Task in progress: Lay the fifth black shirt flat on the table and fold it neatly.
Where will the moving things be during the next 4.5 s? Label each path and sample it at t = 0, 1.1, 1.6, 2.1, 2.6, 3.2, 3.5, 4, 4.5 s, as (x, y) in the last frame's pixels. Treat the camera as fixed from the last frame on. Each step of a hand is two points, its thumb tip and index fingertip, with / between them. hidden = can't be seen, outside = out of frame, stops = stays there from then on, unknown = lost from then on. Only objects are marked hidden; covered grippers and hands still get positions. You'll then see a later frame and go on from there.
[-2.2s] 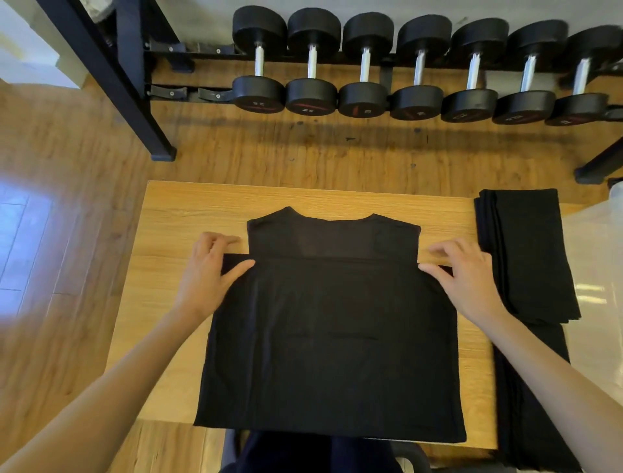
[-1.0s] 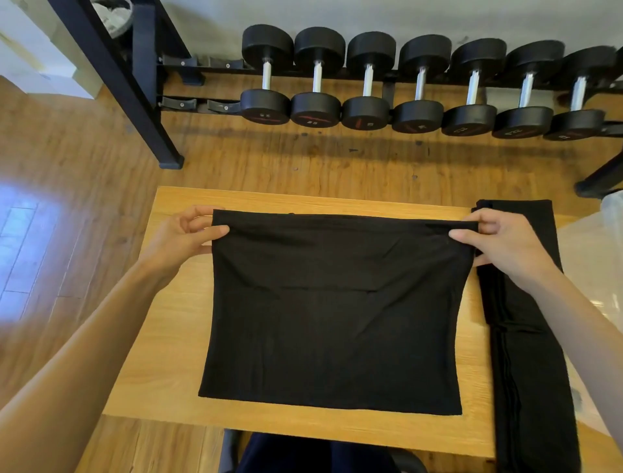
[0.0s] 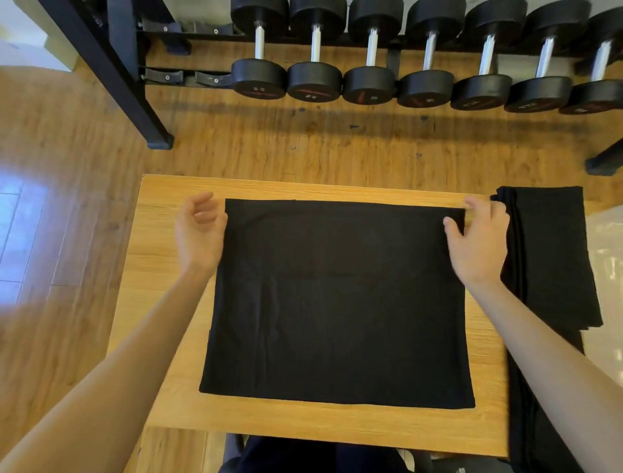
black shirt: (339, 302) (339, 302) (339, 302) (340, 300) (345, 292) (344, 257) (348, 253) (352, 244) (353, 247)
left hand: (223, 211)/(212, 195) (313, 378)/(306, 335) (244, 410)/(229, 364) (208, 405)/(214, 391) (218, 380)/(218, 385) (217, 237)/(224, 231) (267, 244)/(259, 230) (361, 285)/(352, 265) (371, 288)/(362, 276)
right hand: (449, 218)/(465, 204) (353, 380)/(364, 340) (420, 402)/(428, 357) (467, 419)/(457, 401) (476, 361)/(474, 367) (474, 231)/(464, 228) (453, 229)/(450, 224) (383, 268)/(383, 256) (377, 281)/(373, 266)

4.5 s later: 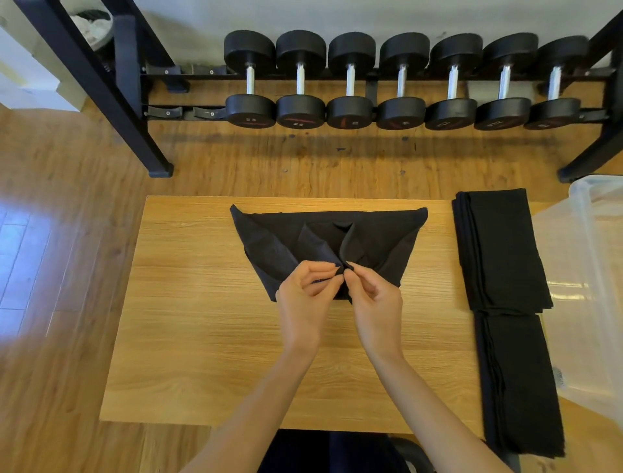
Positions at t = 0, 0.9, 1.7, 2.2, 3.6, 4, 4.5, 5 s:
black shirt: (331, 248) (333, 250) (348, 253) (363, 244) (436, 414) outside (352, 339) (351, 291)
left hand: (343, 278)/(334, 268) (321, 219)/(330, 229) (317, 229)/(328, 229) (308, 194)/(311, 184) (279, 375)/(248, 359) (289, 426)/(289, 415) (297, 254)/(293, 262) (303, 205)/(299, 213)
right hand: (349, 272)/(345, 260) (357, 279)/(357, 265) (386, 298)/(387, 284) (430, 276)/(430, 261) (613, 277)/(571, 253) (532, 341)/(503, 340) (404, 238)/(395, 233) (392, 200)/(392, 211)

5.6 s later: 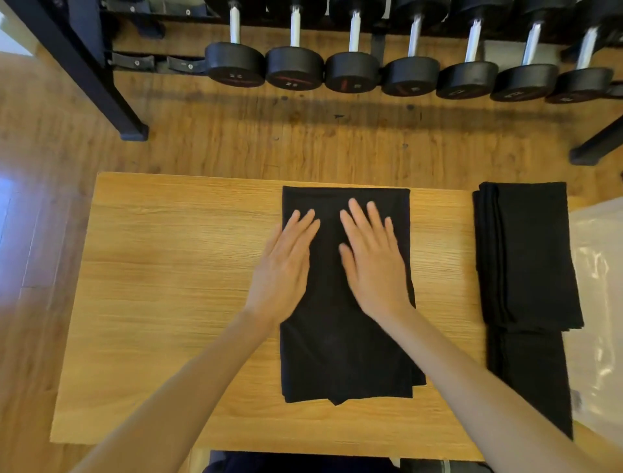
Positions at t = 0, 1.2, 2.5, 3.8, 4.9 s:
black shirt: (346, 295) (346, 295) (359, 307) (359, 271) (357, 277)
left hand: (305, 249)/(313, 221) (327, 320)/(317, 275) (300, 378)/(263, 329) (297, 288)/(301, 313) (302, 288)/(284, 292)
right hand: (348, 242)/(348, 211) (389, 317)/(406, 283) (341, 405)/(347, 361) (404, 290)/(397, 294) (410, 305)/(430, 294)

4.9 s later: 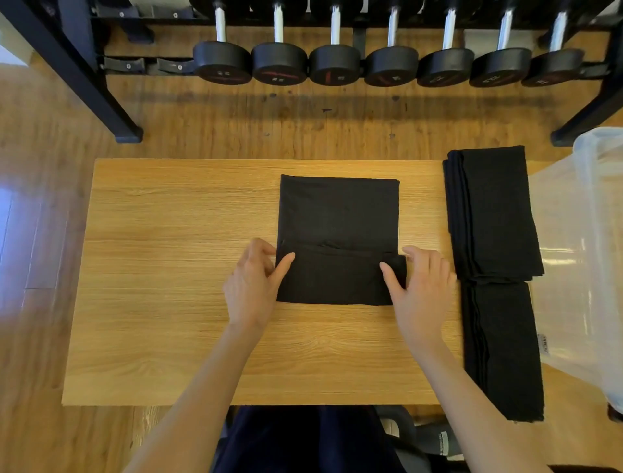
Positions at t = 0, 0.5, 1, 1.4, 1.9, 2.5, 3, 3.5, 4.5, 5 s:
black shirt: (339, 242) (340, 239) (341, 240) (341, 239) (342, 268) (339, 273) (336, 272) (335, 272) (518, 336) (525, 356)
left hand: (288, 252)/(272, 257) (316, 287)/(311, 251) (294, 199)/(283, 162) (298, 193)/(295, 191) (282, 270)/(288, 265) (279, 288)/(299, 265) (311, 289)/(293, 247) (297, 269)/(284, 212) (512, 270)/(511, 269) (518, 286)/(540, 289)
right hand: (387, 264)/(405, 253) (354, 286)/(358, 252) (377, 191)/(385, 165) (375, 198)/(380, 189) (399, 274)/(392, 265) (384, 290)/(369, 266) (346, 285)/(357, 250) (376, 268)/(390, 229) (532, 381)/(541, 385) (527, 400)/(531, 407)

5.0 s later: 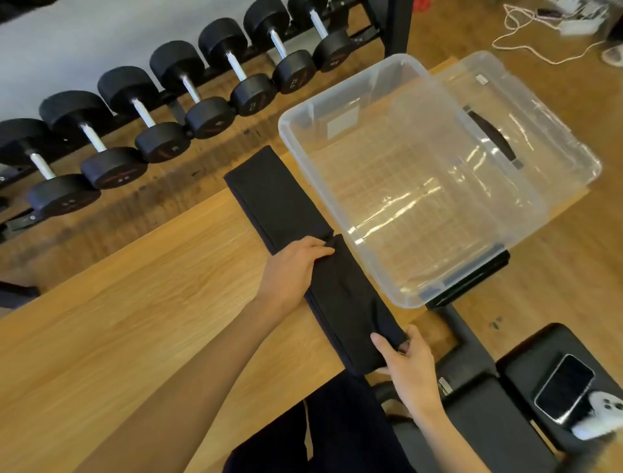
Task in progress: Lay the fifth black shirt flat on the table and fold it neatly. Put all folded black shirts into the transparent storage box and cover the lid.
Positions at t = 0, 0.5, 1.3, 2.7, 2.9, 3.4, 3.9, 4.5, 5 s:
black shirt: (352, 302) (358, 302) (356, 332) (373, 145) (371, 152) (363, 153) stops
stack of folded black shirts: (349, 310) (354, 308) (352, 339) (375, 149) (373, 155) (364, 156) stops
left hand: (311, 254)/(333, 245) (325, 268)/(336, 241) (326, 311)/(322, 298) (344, 169)/(345, 147) (349, 188)/(344, 162) (350, 190)/(333, 164) (353, 203)/(334, 164) (301, 172)/(300, 145) (251, 203)/(250, 173)
right hand: (373, 336)/(383, 339) (373, 331)/(407, 327) (383, 352)/(395, 344) (420, 127)/(417, 120) (411, 137)/(404, 122) (406, 138)/(391, 103) (400, 158)/(387, 131) (343, 167)/(340, 150) (278, 229)/(279, 204)

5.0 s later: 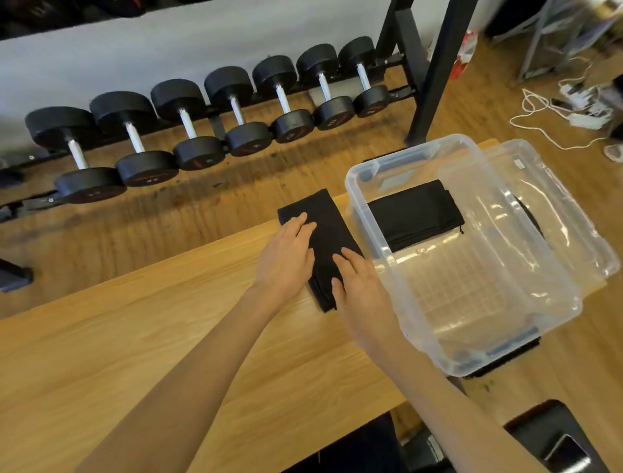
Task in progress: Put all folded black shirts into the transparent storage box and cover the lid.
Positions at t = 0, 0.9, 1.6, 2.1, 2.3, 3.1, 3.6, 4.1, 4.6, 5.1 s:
stack of folded black shirts: (321, 246) (331, 252) (327, 274) (315, 277) (339, 263) (444, 255) (425, 271) stops
left hand: (310, 243)/(312, 214) (322, 224)/(305, 202) (318, 254)/(292, 249) (286, 251)/(274, 240) (291, 231)/(294, 229) (435, 256)/(438, 215) (425, 283)/(413, 255) (425, 295)/(421, 242) (425, 288)/(398, 258) (470, 220)/(451, 190)
right hand: (334, 274)/(336, 249) (342, 276)/(370, 269) (342, 288)/(354, 286) (347, 289)/(357, 278) (394, 267)/(395, 261) (488, 235)/(479, 221) (477, 254)/(465, 226) (472, 270)/(461, 230) (458, 256)/(458, 220) (504, 247)/(494, 217)

